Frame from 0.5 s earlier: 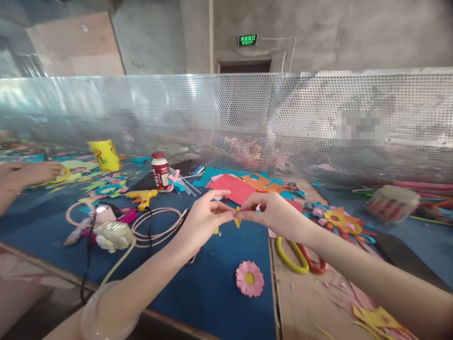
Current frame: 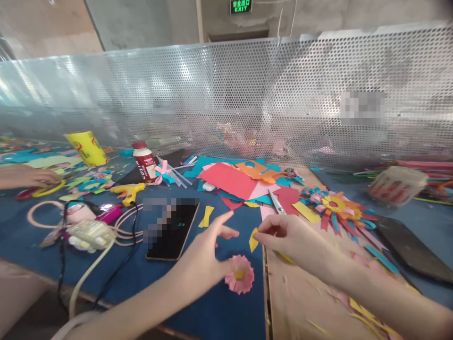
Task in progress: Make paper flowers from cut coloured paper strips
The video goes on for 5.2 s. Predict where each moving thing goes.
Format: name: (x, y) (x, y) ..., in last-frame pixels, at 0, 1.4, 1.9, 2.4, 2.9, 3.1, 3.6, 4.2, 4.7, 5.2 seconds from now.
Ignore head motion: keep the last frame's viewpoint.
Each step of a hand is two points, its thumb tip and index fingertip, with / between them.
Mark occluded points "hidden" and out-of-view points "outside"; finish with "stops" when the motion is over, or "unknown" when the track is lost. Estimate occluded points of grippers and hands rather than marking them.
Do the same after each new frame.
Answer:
pink paper flower: (240, 274) (243, 291) (244, 293) (246, 293) (247, 295) (249, 295) (248, 281) outside outside outside
yellow paper leaf: (253, 240) (263, 278) (266, 286) (266, 286) (268, 290) (269, 288) (266, 270) (255, 336) (255, 338) (252, 329)
left hand: (244, 259)/(234, 214) (237, 288)/(231, 242) (239, 290)/(233, 245) (241, 290)/(235, 245) (246, 291)/(237, 241) (252, 290)/(239, 238) (254, 279)/(244, 232) outside/(273, 281) outside/(281, 283) outside/(275, 274)
right hand: (256, 235)/(258, 242) (274, 284)/(278, 294) (278, 294)/(281, 305) (276, 296)/(280, 308) (277, 300)/(277, 311) (277, 299)/(278, 309) (263, 281)/(264, 259) outside outside outside

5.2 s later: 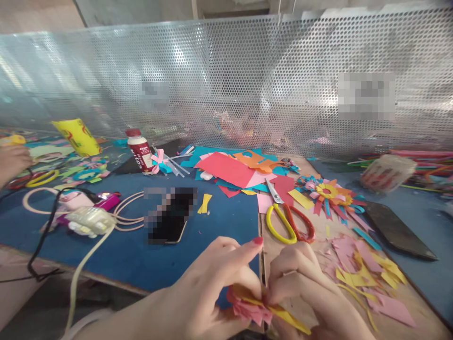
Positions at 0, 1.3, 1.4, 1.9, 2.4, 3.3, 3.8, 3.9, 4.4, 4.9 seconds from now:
pink paper flower: (249, 307) (259, 314) (260, 314) (262, 307) (258, 297) (259, 290) (263, 289) (259, 282) (243, 256) (243, 256)
yellow paper leaf: (246, 294) (263, 302) (266, 302) (265, 283) (259, 282) (258, 280) (264, 279) (261, 276) (256, 245) (256, 245)
left hand: (264, 323)/(268, 244) (247, 310)/(269, 286) (243, 309)/(266, 294) (236, 296)/(263, 293) (244, 288)/(253, 261) (245, 286)/(241, 238) (245, 287)/(243, 241) (249, 283)/(236, 224) (226, 242)/(237, 220) (232, 272)/(255, 248)
right hand: (268, 316)/(268, 310) (298, 333)/(276, 319) (301, 331)/(277, 311) (283, 322)/(270, 307) (281, 293)/(299, 270) (284, 294)/(308, 246) (279, 292)/(305, 244) (276, 281)/(293, 228) (267, 241)/(259, 227) (265, 243)/(255, 254)

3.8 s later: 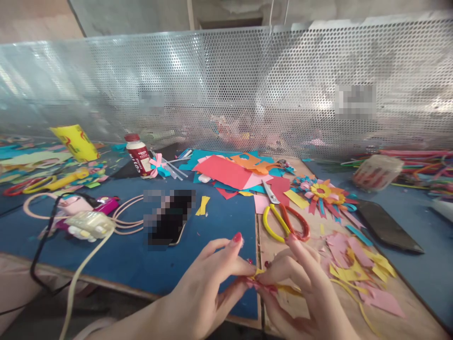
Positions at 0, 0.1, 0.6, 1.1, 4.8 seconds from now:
pink paper flower: (258, 282) (254, 277) (240, 255) stops
yellow paper leaf: (259, 274) (256, 271) (253, 243) stops
left hand: (242, 283)/(237, 237) (245, 278)/(232, 222) (223, 240)/(234, 220) (229, 268)/(250, 245) (205, 229)/(215, 225)
right hand: (273, 286)/(293, 237) (271, 276)/(284, 224) (262, 239)/(255, 225) (260, 240)/(250, 251) (354, 167)/(349, 166)

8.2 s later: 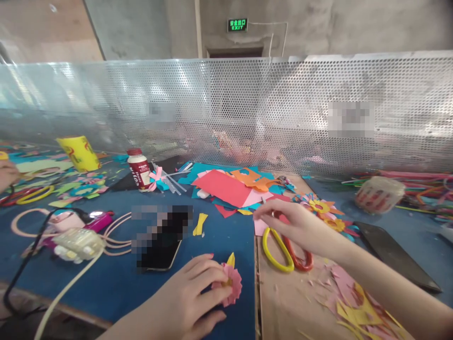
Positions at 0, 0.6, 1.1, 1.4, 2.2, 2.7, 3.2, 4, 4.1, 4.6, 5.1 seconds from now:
pink paper flower: (228, 283) (227, 281) (227, 289) (227, 289) (228, 284) (228, 282) (228, 279) (229, 279) (227, 278) (219, 280) (218, 280)
yellow paper leaf: (231, 261) (236, 263) hidden hidden (238, 264) (237, 262) (237, 262) (240, 264) (239, 264) (230, 265) (230, 267)
yellow paper leaf: (245, 212) (244, 214) (235, 266) (239, 270) (250, 277) (245, 275) (244, 271) stops
left hand: (220, 309)/(237, 300) (216, 298)/(230, 298) (235, 256)/(233, 276) (238, 268)/(234, 286) (226, 306)/(228, 303) (228, 300)/(230, 304) (228, 302)/(234, 299) (223, 295)/(229, 289) (222, 288)/(225, 269) (220, 271)/(220, 277) (220, 268)/(220, 276)
right hand: (257, 215)/(250, 214) (251, 216)/(250, 217) (253, 265)/(244, 268) (248, 263)/(252, 277) (256, 270)/(265, 285) (251, 272)/(261, 288) (260, 261)/(266, 276) (242, 254)/(241, 259) (241, 253)/(241, 258) (234, 256)/(231, 263) (235, 257)/(232, 266)

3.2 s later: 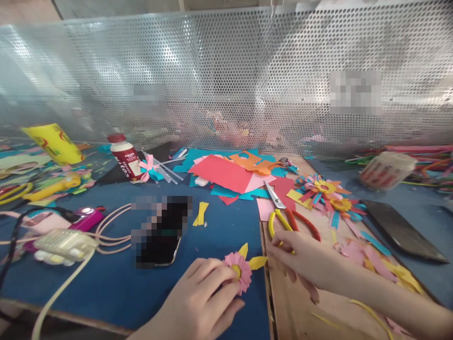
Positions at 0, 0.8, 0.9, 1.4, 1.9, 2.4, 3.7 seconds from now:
pink paper flower: (236, 272) (237, 271) (235, 271) (226, 275) stops
left hand: (238, 296)/(244, 292) (231, 288)/(237, 281) (230, 281)/(232, 261) (226, 265)/(227, 270) stops
right hand: (268, 248)/(274, 263) (248, 243)/(248, 248) (248, 244)/(248, 248) (241, 248)/(238, 255) (242, 249)/(239, 258) (236, 254)/(236, 259) (235, 253)/(235, 254)

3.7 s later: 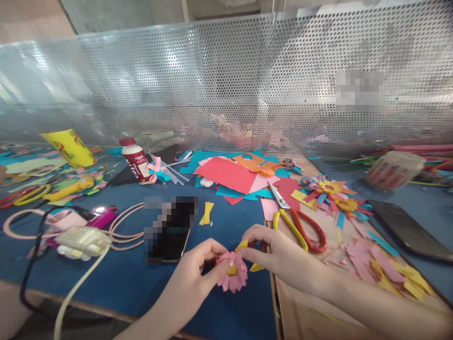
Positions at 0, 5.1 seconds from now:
pink paper flower: (231, 271) (232, 259)
yellow paper leaf: (241, 248) (235, 238)
yellow paper leaf: (257, 267) (243, 212)
left hand: (234, 258)/(232, 266) (252, 205)/(249, 204)

